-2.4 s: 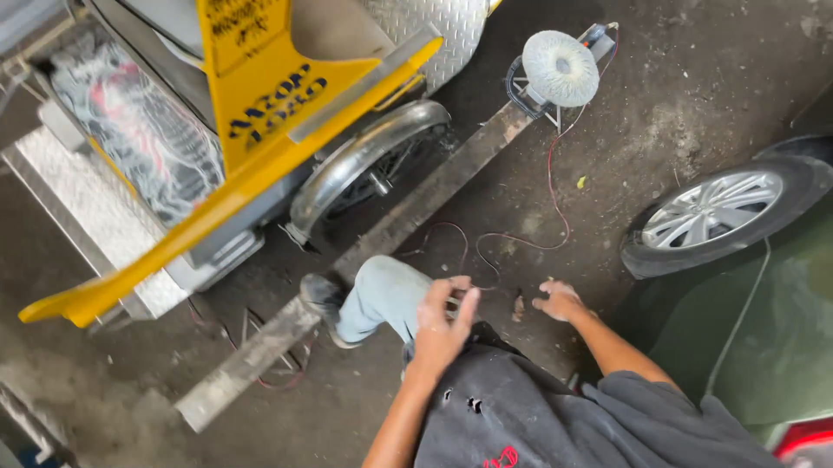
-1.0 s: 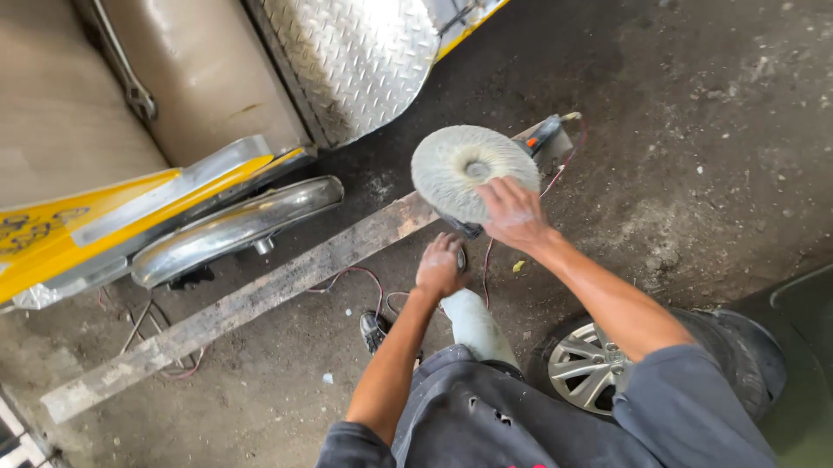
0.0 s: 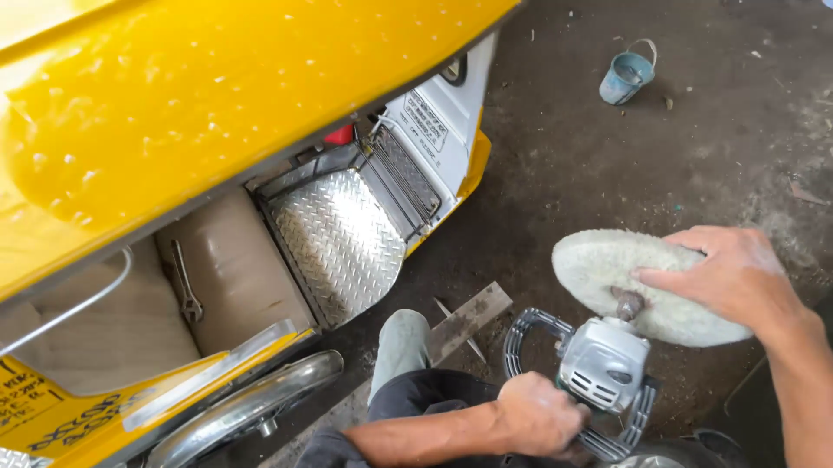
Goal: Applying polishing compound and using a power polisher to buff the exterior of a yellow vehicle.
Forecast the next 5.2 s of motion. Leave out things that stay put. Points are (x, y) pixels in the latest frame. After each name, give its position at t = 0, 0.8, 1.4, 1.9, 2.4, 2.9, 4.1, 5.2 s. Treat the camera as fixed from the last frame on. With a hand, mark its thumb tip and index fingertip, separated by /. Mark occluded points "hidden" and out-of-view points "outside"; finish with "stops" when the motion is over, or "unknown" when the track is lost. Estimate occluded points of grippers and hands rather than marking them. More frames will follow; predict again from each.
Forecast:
teal power polisher with wool pad: (609, 351) outside outside (650, 12) outside outside outside outside
left hand: (577, 453)/(566, 425) (597, 323)/(568, 306) (671, 217)/(614, 193) (601, 194)/(559, 205) (502, 192)/(474, 214) (431, 208)/(406, 222) (390, 222)/(370, 250) (386, 215)/(374, 244)
right hand: (644, 275)/(665, 246) (653, 175)/(693, 133) (540, 301)/(549, 283) (587, 330)/(600, 320) (567, 311)/(579, 302) (527, 286)/(538, 274) (529, 264)/(538, 263) (525, 265)/(528, 247)

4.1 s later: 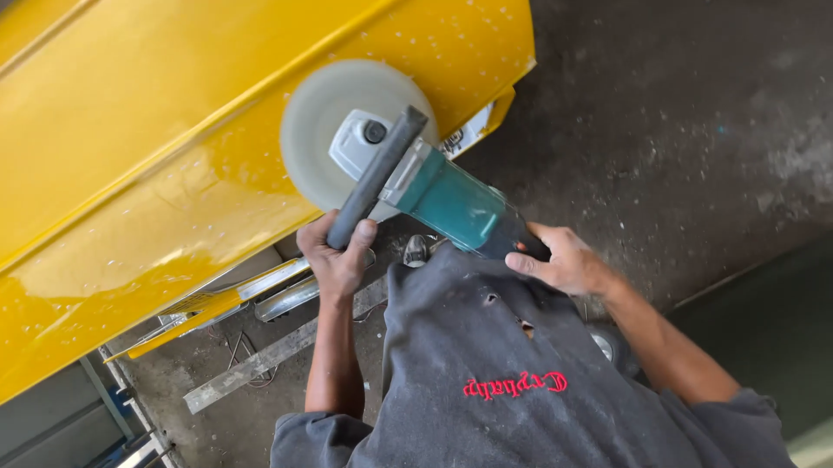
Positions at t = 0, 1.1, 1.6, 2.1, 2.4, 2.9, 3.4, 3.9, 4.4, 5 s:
teal power polisher with wool pad: (401, 172) (409, 169) (414, 165) (393, 180) (427, 164) (516, 113) (490, 130) (429, 157) (518, 129) (430, 170)
left hand: (374, 225)/(358, 239) (374, 211)/(366, 228) (381, 204)/(368, 221) (364, 226)/(350, 243) (397, 204)/(372, 223) (490, 130)/(475, 141) (462, 153)/(447, 168) (399, 189)/(378, 209) (499, 146)/(475, 154) (409, 215)/(391, 217)
right hand: (510, 262)/(525, 252) (502, 268)/(516, 240) (513, 243)/(516, 249) (487, 272)/(501, 246) (514, 258)/(524, 240) (559, 249)/(569, 236) (546, 265)/(555, 251) (514, 264)/(526, 253) (553, 258)/(566, 249) (508, 273)/(520, 257)

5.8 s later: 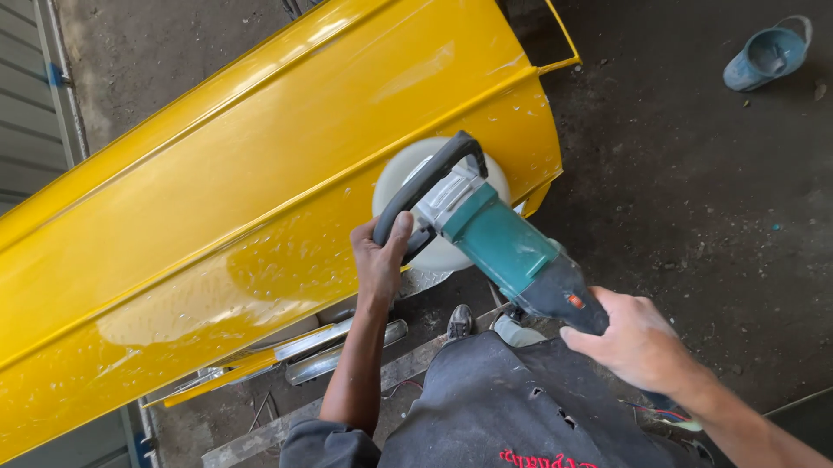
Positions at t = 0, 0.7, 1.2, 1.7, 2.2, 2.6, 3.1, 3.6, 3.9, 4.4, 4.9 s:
teal power polisher with wool pad: (462, 214) (622, 173) (611, 142) (549, 164) (437, 213) (469, 196) (604, 168) (639, 187) (587, 213) (636, 152) (577, 162)
left hand: (406, 216)/(405, 242) (598, 183)/(589, 191) (583, 150)/(583, 156) (504, 184)/(514, 190) (394, 233)/(406, 243) (429, 218)/(438, 226) (585, 170)/(577, 180) (634, 200)/(609, 211) (574, 241)/(560, 250) (606, 159)/(603, 165) (540, 186)/(544, 190)
right hand: (562, 332)/(581, 318) (769, 298)/(766, 277) (787, 245)/(777, 225) (721, 261)/(715, 244) (581, 296)/(594, 279) (615, 284)/(623, 272) (741, 273)/(735, 252) (750, 315)/(747, 296) (702, 326)/(705, 312) (790, 282)/(784, 262) (728, 272)/(724, 253)

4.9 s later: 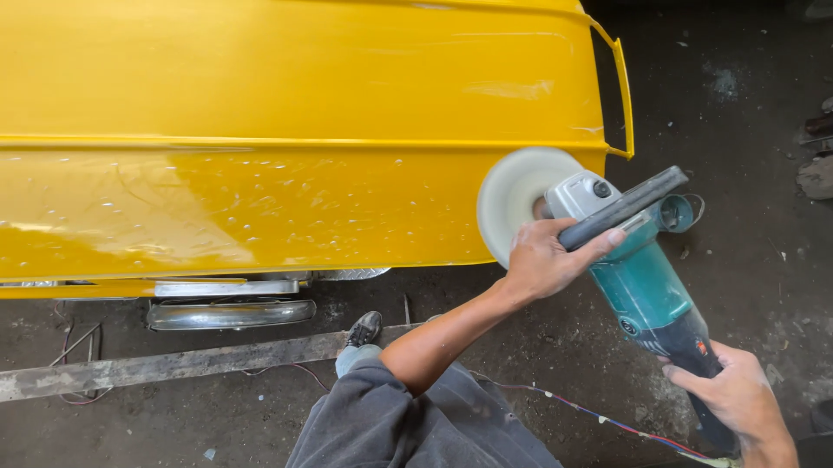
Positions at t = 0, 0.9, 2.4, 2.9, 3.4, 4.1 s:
teal power polisher with wool pad: (612, 234) (476, 226) (480, 254) (411, 241) (492, 215) (455, 202)
left hand: (617, 240)/(596, 245) (445, 224)/(434, 238) (453, 266)/(434, 270) (357, 247)/(342, 255) (450, 201)/(441, 210) (407, 185)/(395, 204)
right hand: (669, 371)/(669, 355) (522, 363)/(536, 348) (501, 381)/(518, 363) (459, 367)/(471, 341) (510, 359)/(527, 350) (489, 347)/(506, 333)

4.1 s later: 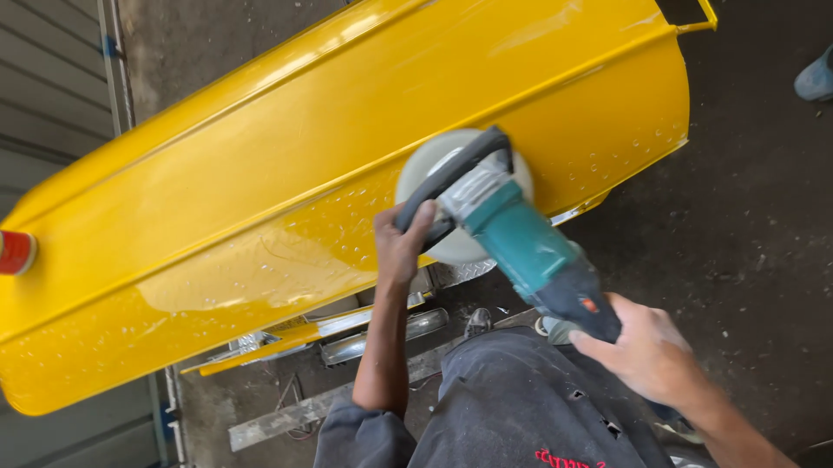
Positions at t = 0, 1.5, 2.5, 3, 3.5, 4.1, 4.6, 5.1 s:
teal power polisher with wool pad: (484, 202) (436, 251) (588, 235) (431, 262) (560, 187) (627, 180) (560, 198) (436, 222)
left hand: (431, 206)/(431, 225) (393, 280)/(389, 286) (567, 254)/(543, 261) (381, 295)/(388, 310) (523, 196)/(523, 204) (622, 177)/(606, 182) (534, 204)/(525, 218) (403, 251)/(398, 254)
right hand: (571, 334)/(591, 313) (528, 349)/(535, 324) (633, 371)/(648, 356) (544, 341)/(545, 310) (672, 307)/(682, 285) (746, 310)/(742, 290) (653, 316)/(663, 299) (505, 314)/(516, 293)

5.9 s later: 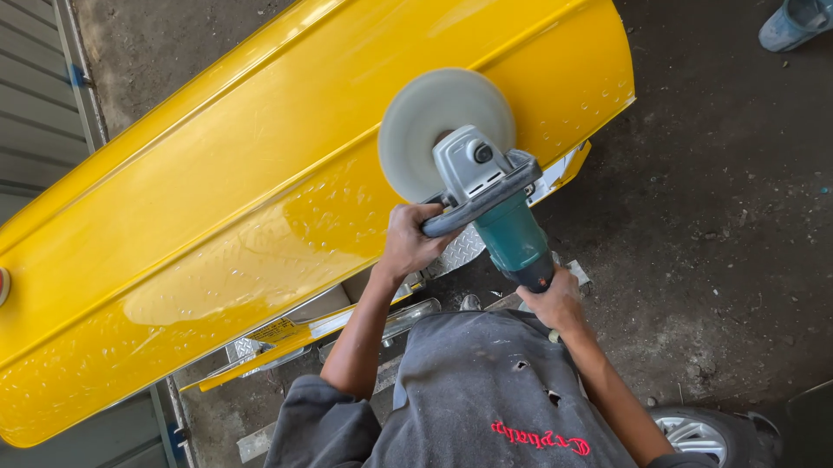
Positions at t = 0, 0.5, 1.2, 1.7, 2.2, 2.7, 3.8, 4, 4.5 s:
teal power polisher with wool pad: (484, 189) (395, 225) (525, 191) (388, 220) (502, 203) (479, 197) (406, 227) (428, 220) (463, 215)
left hand: (466, 225)/(450, 228) (375, 266)/(360, 283) (495, 217)/(492, 209) (368, 262)/(359, 274) (471, 234)/(465, 225) (448, 226)/(441, 219) (381, 281)/(358, 289) (406, 263)/(380, 278) (441, 269)/(420, 283)
right hand: (520, 289)/(533, 280) (474, 299)/(485, 276) (562, 304)/(581, 294) (477, 298)/(487, 276) (559, 322)/(574, 305) (526, 302)/(540, 291) (457, 303)/(467, 280) (472, 302)/(484, 278) (504, 298)/(514, 283)

